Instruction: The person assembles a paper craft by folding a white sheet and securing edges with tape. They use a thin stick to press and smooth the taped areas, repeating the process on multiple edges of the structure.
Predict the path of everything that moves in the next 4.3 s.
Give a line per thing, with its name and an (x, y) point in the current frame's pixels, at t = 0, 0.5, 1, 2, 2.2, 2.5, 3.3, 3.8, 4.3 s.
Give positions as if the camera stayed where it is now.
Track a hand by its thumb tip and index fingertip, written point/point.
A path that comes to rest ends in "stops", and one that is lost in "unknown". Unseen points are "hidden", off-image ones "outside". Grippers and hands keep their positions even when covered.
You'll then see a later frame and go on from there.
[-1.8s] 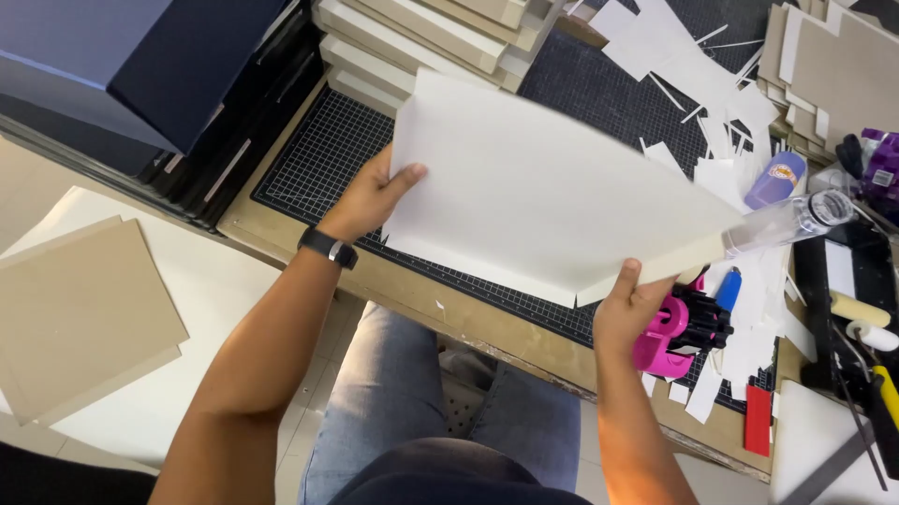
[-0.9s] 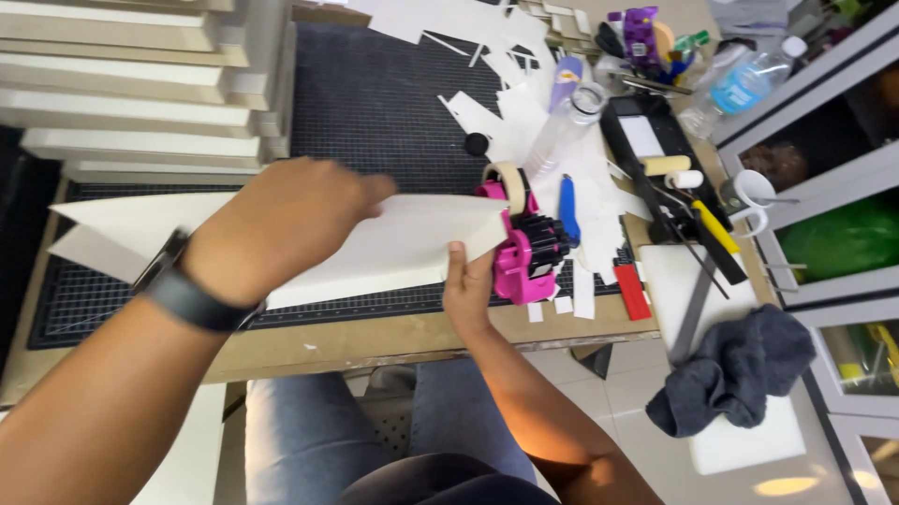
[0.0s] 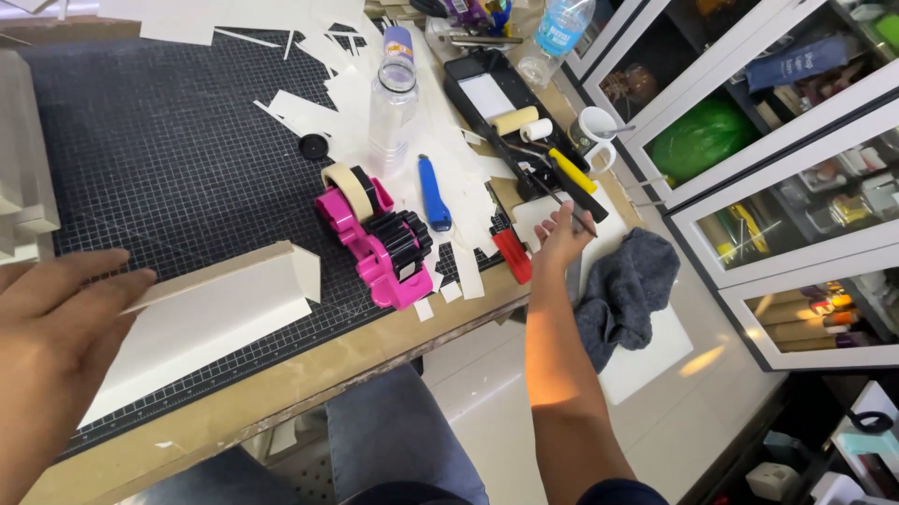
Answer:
white and tan folded cardboard sheet: (133, 337) (148, 321) outside outside outside outside stops
thin dark long-handled brush: (559, 203) (559, 174) (573, 178) (441, 223) (446, 222) (446, 223) (447, 221) (458, 217) (460, 224)
left hand: (127, 305)/(147, 270) (175, 276)/(180, 252) (213, 273)/(168, 278) (219, 266)/(159, 306) (218, 268)/(157, 310) (221, 269)/(158, 311) (218, 263)/(154, 308) (220, 267)/(154, 311) (216, 272)/(159, 310)
right hand: (570, 203)/(582, 215) (573, 169)/(560, 175) (581, 166)/(566, 169) (437, 211)/(417, 220) (447, 209)/(427, 218) (447, 209)/(425, 219) (445, 207)/(425, 221) (468, 201)/(441, 215) (471, 209)/(445, 222)

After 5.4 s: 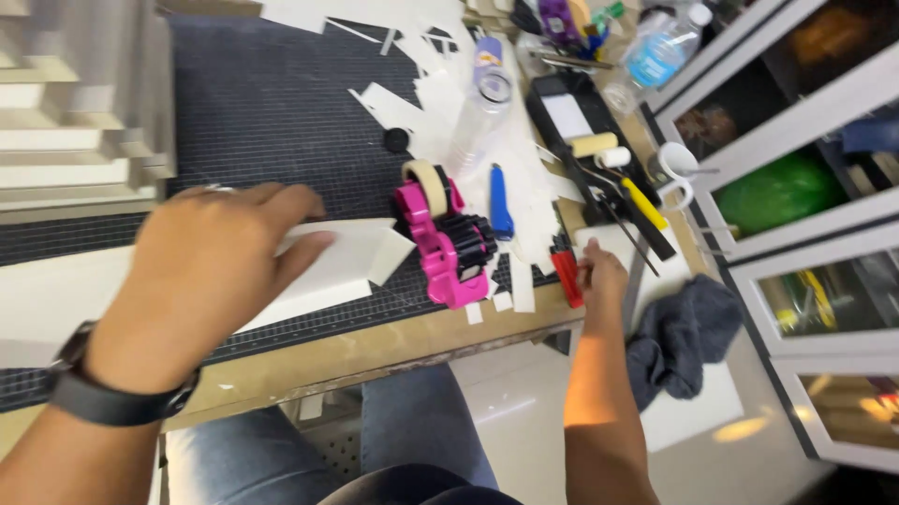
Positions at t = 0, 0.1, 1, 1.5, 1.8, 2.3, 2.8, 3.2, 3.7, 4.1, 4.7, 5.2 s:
white and tan folded cardboard sheet: (169, 292) (142, 301) (122, 311) (181, 256) (180, 236) (223, 217) (237, 205) (234, 203) (237, 198) (245, 194) stops
left hand: (326, 238)/(305, 223) (341, 238)/(312, 235) (380, 276)/(352, 212) (359, 248)/(354, 252) (377, 257)/(387, 245) (420, 253)/(410, 248) (427, 247)/(414, 245) (427, 242)/(408, 241) (429, 238)/(415, 236) (427, 244)/(424, 233) (422, 239)/(426, 228) (422, 238)/(429, 225)
right hand: (592, 239)/(588, 253) (556, 251)/(554, 255) (407, 266)/(396, 233) (404, 294)/(398, 254) (392, 287)/(396, 248) (414, 289)/(423, 247) (409, 285)/(419, 243) (411, 284)/(417, 244) (414, 275)/(423, 238) (409, 271)/(420, 237) stops

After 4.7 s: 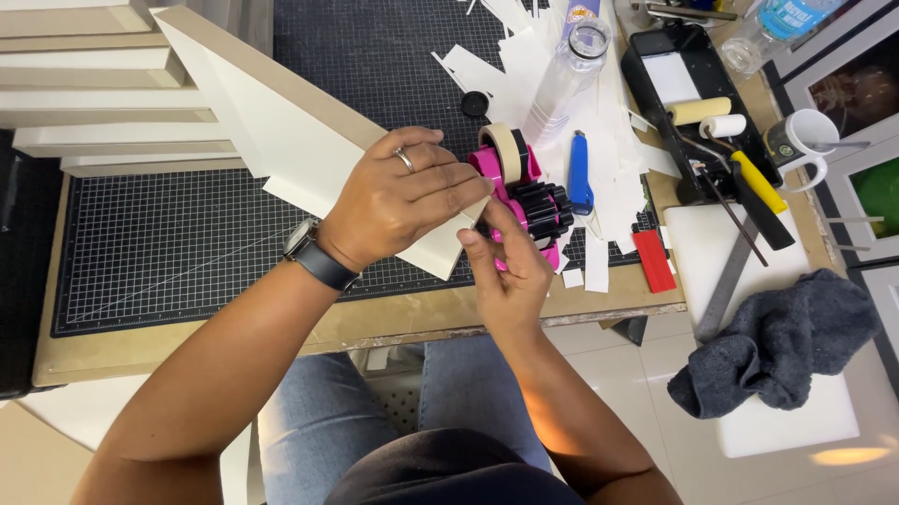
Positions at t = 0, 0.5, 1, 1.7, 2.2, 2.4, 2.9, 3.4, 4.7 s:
left hand: (482, 200)/(488, 189) (482, 199)/(491, 187) (482, 197)/(488, 190) (487, 201)/(483, 197) (483, 207)/(487, 195) (481, 207)/(485, 195) (478, 204)/(486, 195) (474, 204)/(486, 195) (472, 236)/(469, 199)

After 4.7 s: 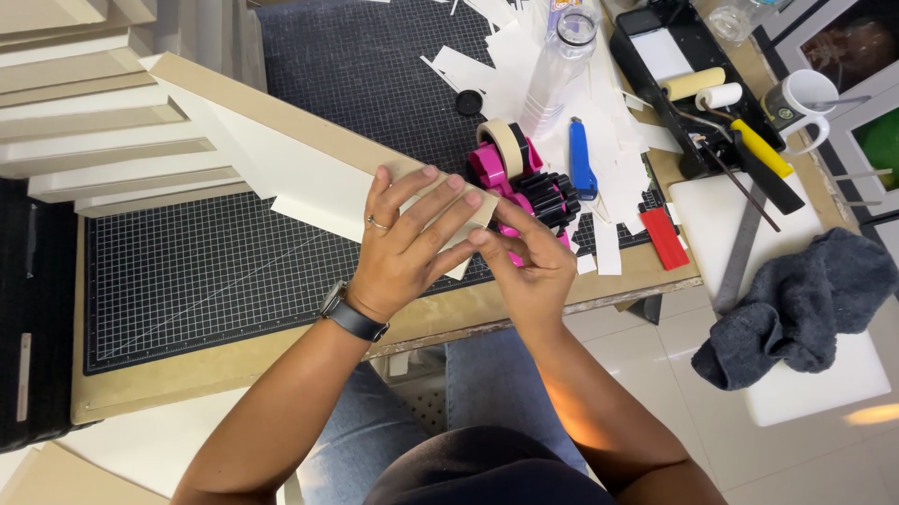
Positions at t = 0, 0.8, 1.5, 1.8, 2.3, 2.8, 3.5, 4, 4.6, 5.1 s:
small piece of masking tape: hidden hidden hidden hidden hidden hidden (542, 216) (542, 219) (491, 222) (468, 227)
right hand: (476, 233)/(496, 199) (480, 254)/(502, 216) (513, 247)/(494, 202) (524, 244)/(508, 193) (524, 240)/(507, 191) (582, 189)/(582, 166) (551, 165)/(549, 174) (545, 196)/(557, 199) (514, 203)/(517, 142) (493, 207)/(499, 151)

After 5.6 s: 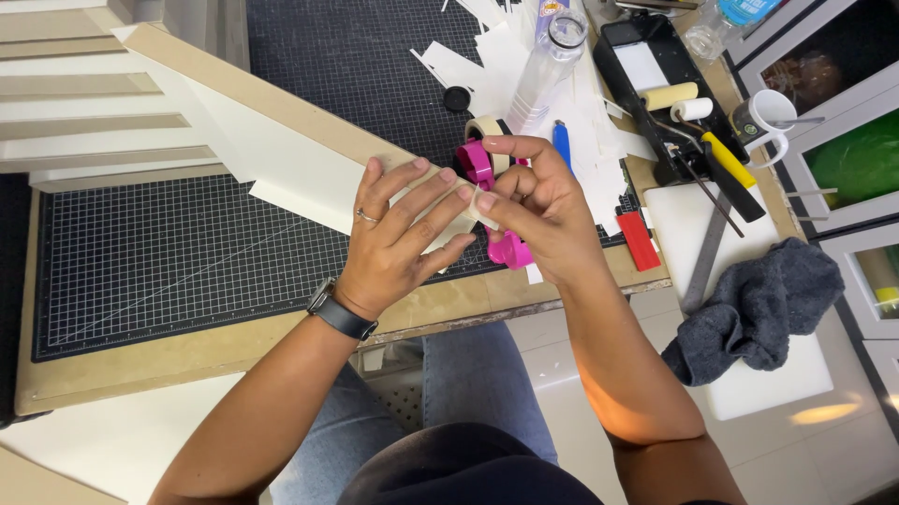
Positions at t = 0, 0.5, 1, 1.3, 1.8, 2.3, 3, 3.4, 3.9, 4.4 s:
white and tan folded cardboard sheet: (295, 143) (293, 144) (295, 146) (302, 141) (307, 137) (310, 145) (300, 154) (312, 171) (332, 192) (316, 190)
small piece of masking tape: (483, 208) (481, 215) (487, 216) (497, 200) (500, 192) (507, 199) (490, 219) (457, 220) hidden hidden
left hand: (475, 229)/(471, 193) (475, 228)/(476, 195) (452, 218)/(486, 189) (464, 206)/(487, 187) (458, 198)/(490, 180) (459, 204)/(486, 185) (464, 209)/(471, 178) (413, 183)/(451, 131) (323, 88)/(395, 33) (325, 85)/(239, 27)
right hand: (481, 203)/(490, 146) (476, 200)/(486, 161) (485, 209)/(494, 182) (484, 207)/(510, 191) (483, 207)/(514, 194) (488, 204)/(490, 186) (472, 221)/(473, 205) (480, 209)/(480, 199) (471, 288)/(483, 278) (382, 335)/(372, 319)

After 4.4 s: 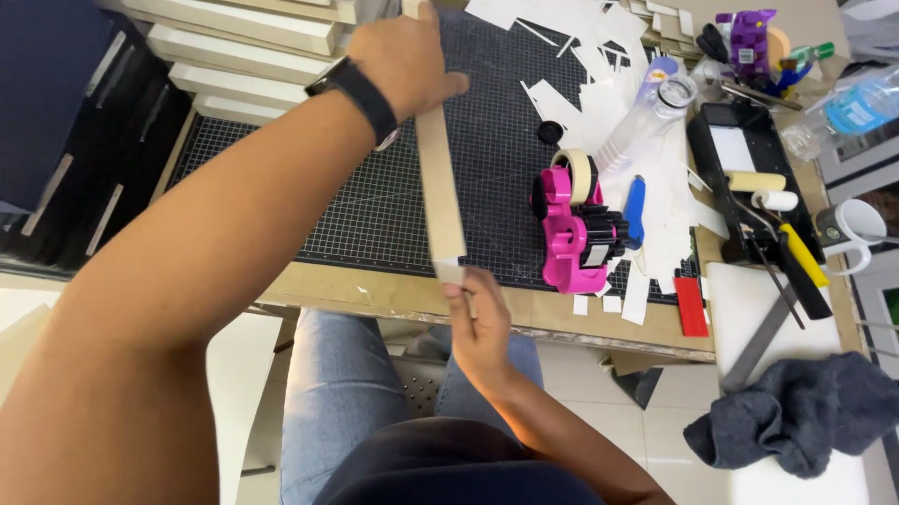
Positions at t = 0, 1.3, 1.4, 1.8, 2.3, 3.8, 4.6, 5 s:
white and tan folded cardboard sheet: (435, 154) (404, 174) (387, 163) (364, 164) stops
thin dark long-handled brush: hidden (795, 255) (794, 249) (784, 251) (681, 287) (675, 286) (673, 279) (724, 273)
left hand: (467, 76)/(419, 15) (543, 231)/(552, 189) (541, 231)/(545, 202) (536, 218)/(540, 200) (534, 216)/(547, 196) stops
right hand: (452, 289)/(445, 275) (810, 254)/(797, 257) (799, 244)/(797, 248) (805, 262)/(790, 254) (691, 302)/(661, 287) (669, 297)/(635, 283) (671, 298)/(639, 280) (745, 286)/(723, 274)

